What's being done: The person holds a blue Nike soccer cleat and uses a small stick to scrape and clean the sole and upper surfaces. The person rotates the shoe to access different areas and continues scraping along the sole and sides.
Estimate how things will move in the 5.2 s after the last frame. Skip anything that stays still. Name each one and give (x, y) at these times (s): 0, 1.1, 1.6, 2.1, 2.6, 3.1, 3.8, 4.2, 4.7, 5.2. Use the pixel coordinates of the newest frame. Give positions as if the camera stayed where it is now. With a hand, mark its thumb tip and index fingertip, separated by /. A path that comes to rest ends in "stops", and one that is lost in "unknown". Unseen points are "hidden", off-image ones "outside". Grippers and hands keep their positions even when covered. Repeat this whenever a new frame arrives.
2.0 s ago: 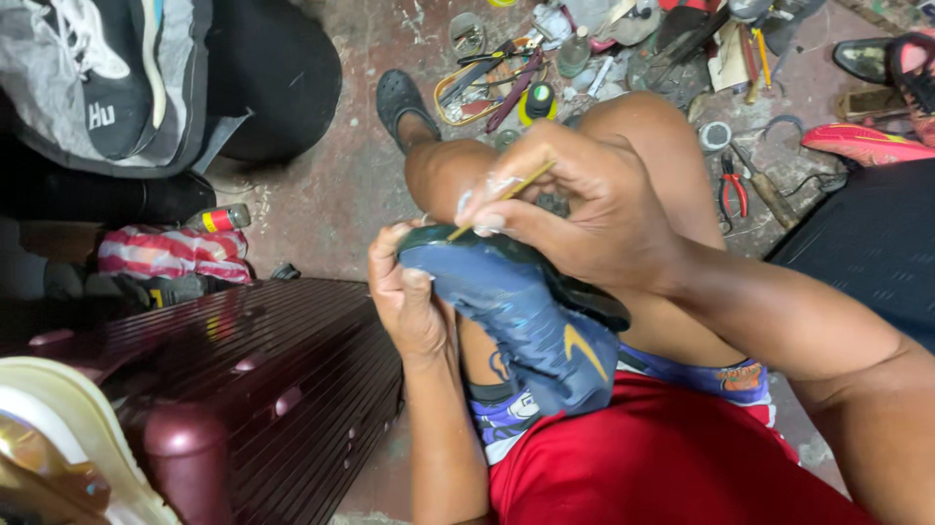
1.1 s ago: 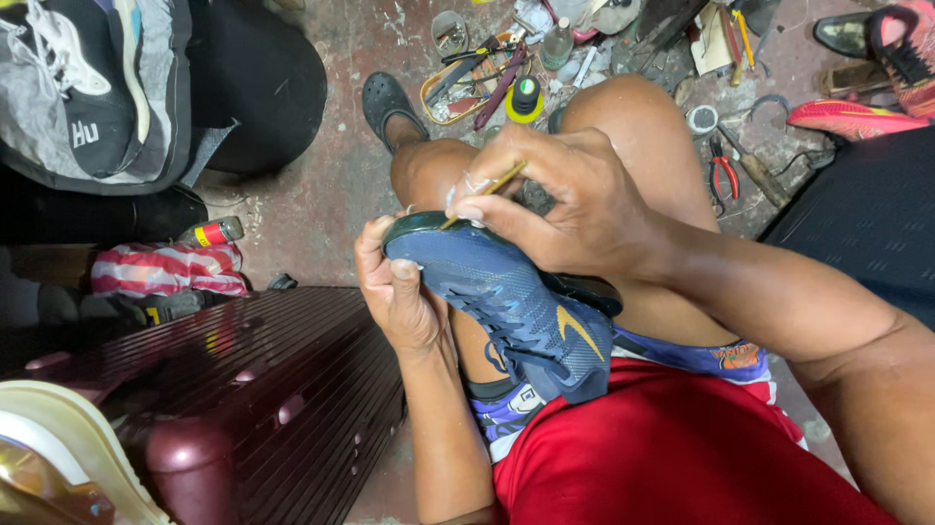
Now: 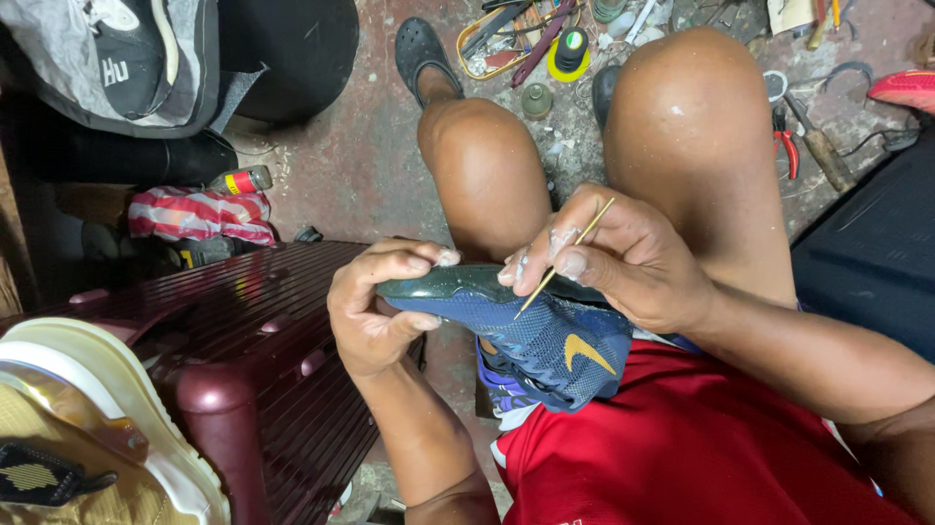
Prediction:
thin wooden stick: (564, 258) (524, 274) (540, 261) (503, 266) (489, 261) (538, 252) (506, 263) (530, 279) (545, 230) (545, 245)
left hand: (437, 326)/(420, 265) (443, 314)/(427, 258) (455, 308)/(437, 248) (485, 298)/(461, 239) (487, 290)/(464, 239) (468, 288)/(449, 232) (427, 309)/(413, 255) (416, 305)/(401, 252) (406, 311)/(393, 261) (439, 341)/(419, 276)
right hand: (570, 253)/(560, 252) (508, 284)/(517, 267) (508, 280)/(517, 259) (468, 282)/(477, 265) (456, 271)/(459, 256) (507, 262)/(517, 250) (476, 278)/(482, 259) (498, 292)/(506, 275) (552, 221)/(534, 246) (551, 229)/(537, 264)

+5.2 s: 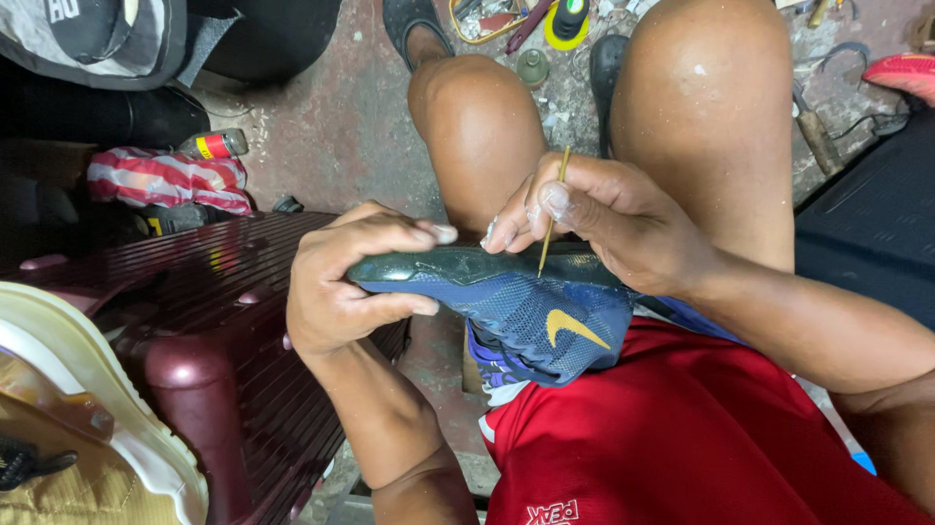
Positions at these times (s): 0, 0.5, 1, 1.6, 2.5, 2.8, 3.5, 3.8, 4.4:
blue Nike shoe: (508, 303) (504, 291) (505, 291) (480, 306) (525, 131) (504, 157) (531, 177) (506, 153) (508, 171)
thin wooden stick: (554, 211) (542, 198) (519, 201) (559, 200) hidden hidden (615, 195) (582, 246) (576, 291)
left hand: (435, 314)/(416, 244) (412, 256)/(409, 207) (410, 288)/(418, 204) (348, 246)/(361, 188) (344, 93)/(419, 14) (364, 88)/(416, 49) (454, 127)/(506, 107) (400, 130)/(469, 82) (386, 136)/(480, 74)
right hand: (562, 192)/(543, 233) (540, 197)/(520, 206) (525, 211)/(499, 198) (580, 197)/(544, 203) (704, 139)/(585, 115) (716, 151)/(614, 162) (585, 253)/(610, 199) (567, 293)/(582, 252) (584, 327)/(594, 305)

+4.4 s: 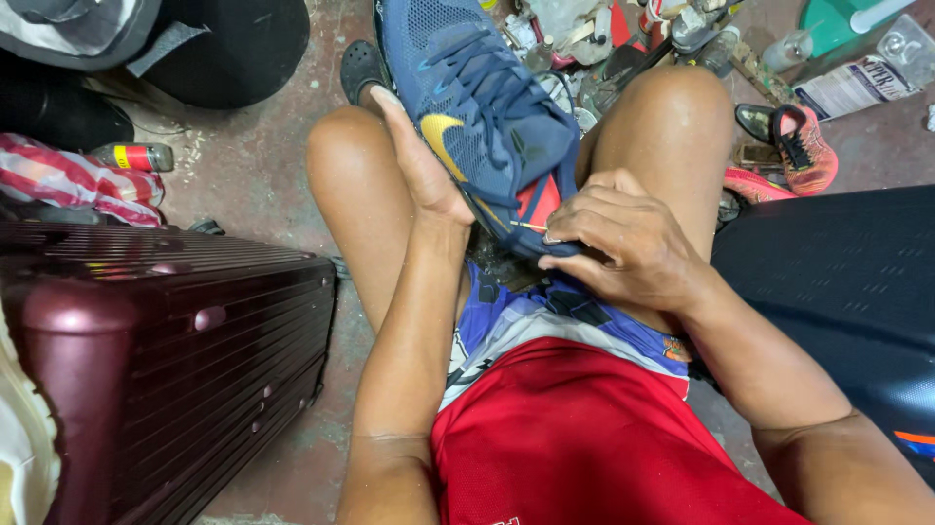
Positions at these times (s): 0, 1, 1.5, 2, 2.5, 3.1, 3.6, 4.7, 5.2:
blue Nike shoe: (485, 124) (552, 260) (589, 226) (548, 248) (511, 275) (473, 187) (488, 74) (634, 86) (617, 102)
thin wooden stick: (538, 229) (651, 71) (643, 85) (633, 82) (603, 138) (577, 179) (647, 96) hidden (702, 117)
left hand: (378, 91)/(466, 54) (487, 242)/(565, 218) (574, 165)/(544, 97) (482, 162)/(463, 110) (429, 178)/(415, 125) (375, 82)/(363, 59) outside (660, 185)/(681, 61) (609, 199)/(606, 56)
right hand: (542, 268)/(553, 237) (643, 106)/(628, 115) (579, 137)/(644, 124) (659, 100)/(599, 104) (616, 180)/(593, 165) (594, 219)/(546, 209) (660, 137)/(584, 98) (733, 121)/(646, 114) (668, 196)/(644, 130)

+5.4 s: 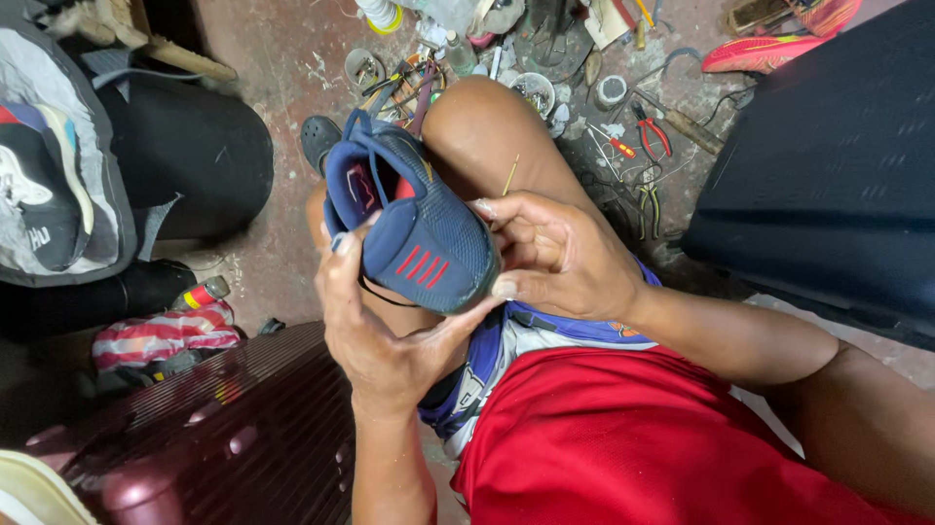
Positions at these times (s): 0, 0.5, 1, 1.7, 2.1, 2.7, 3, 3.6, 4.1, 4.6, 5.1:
blue Nike shoe: (409, 219) (380, 236) (361, 288) (326, 299) (322, 252) (435, 160) (423, 167) (411, 182) (399, 201) (390, 210) (390, 209)
thin wooden stick: (507, 185) (516, 215) (543, 241) (430, 305) (428, 293) (477, 252) (503, 231) (507, 199) (474, 236) (441, 285) (435, 285)
left hand: (500, 291)/(353, 240) (468, 325)/(296, 284) (398, 380)/(265, 398) (373, 408)/(254, 406) (415, 360)/(279, 391) (476, 297)/(373, 255) (468, 294)/(353, 251) (476, 291)/(346, 265) (457, 287)/(342, 279) (456, 284)/(339, 272) (456, 278)/(340, 268)
right hand: (500, 288)/(472, 212) (534, 272)/(490, 224) (537, 262)/(500, 238) (431, 288)/(414, 317) (437, 277)/(411, 294) (502, 249)/(481, 246) (506, 224)/(485, 226) (518, 184)/(496, 195) (477, 242)/(475, 227) (432, 287)/(439, 280) (427, 284)/(429, 285)

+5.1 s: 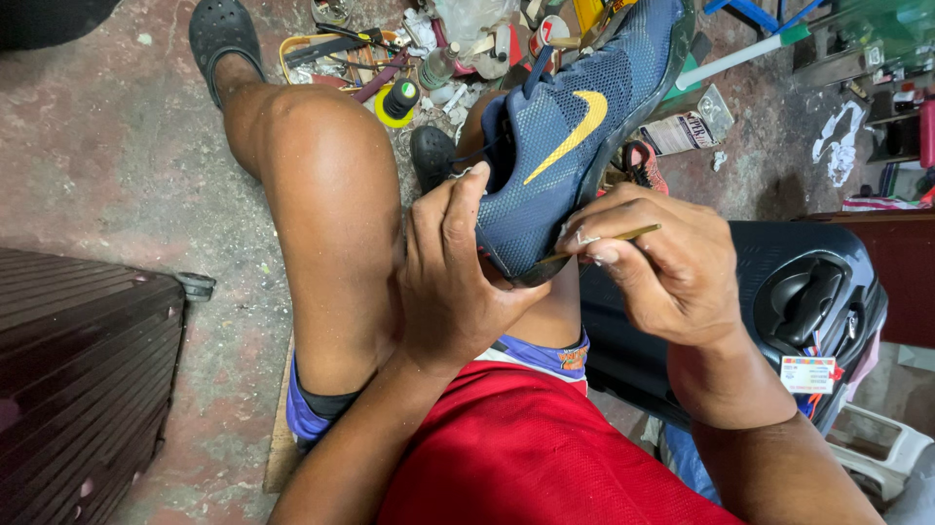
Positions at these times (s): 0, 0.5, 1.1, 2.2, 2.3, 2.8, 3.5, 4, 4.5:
blue Nike shoe: (577, 139) (589, 135) (602, 142) (612, 133) (610, 133) (614, 134) (600, 131) (600, 136) (601, 140)
thin wooden stick: (599, 244) (609, 229) (624, 203) (631, 218) (628, 226) (621, 221) (617, 205) (647, 193) (652, 198)
right hand: (587, 238)/(583, 241) (606, 220)/(593, 230) (629, 191)/(610, 207) (651, 220)/(617, 205) (629, 228)/(609, 215) (603, 209)/(598, 203) (612, 205)/(611, 195) (635, 192)/(641, 181) (649, 198)/(655, 188)

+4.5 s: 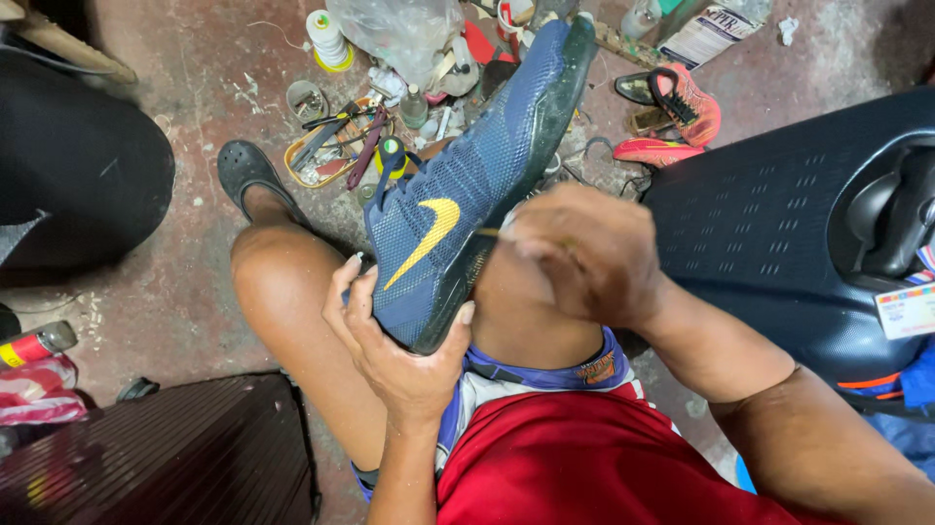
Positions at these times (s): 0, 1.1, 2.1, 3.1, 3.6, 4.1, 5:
blue Nike shoe: (475, 190) (479, 201) (421, 247) (364, 247) (368, 227) (366, 245) (364, 256)
thin wooden stick: (523, 238) (530, 241) (535, 211) (473, 201) (470, 212) (479, 206) (456, 265)
left hand: (468, 305)/(368, 272) (474, 310)/(374, 278) (427, 353)/(315, 341) (400, 330)/(256, 304) (432, 266)/(304, 233) (414, 262)/(313, 238) (421, 260)/(318, 242)
right hand: (521, 237)/(521, 229) (524, 247)/(527, 233) (558, 195)/(533, 208) (470, 214)/(440, 221) (467, 225)/(433, 229) (513, 213)/(486, 202) (441, 270)/(439, 253)

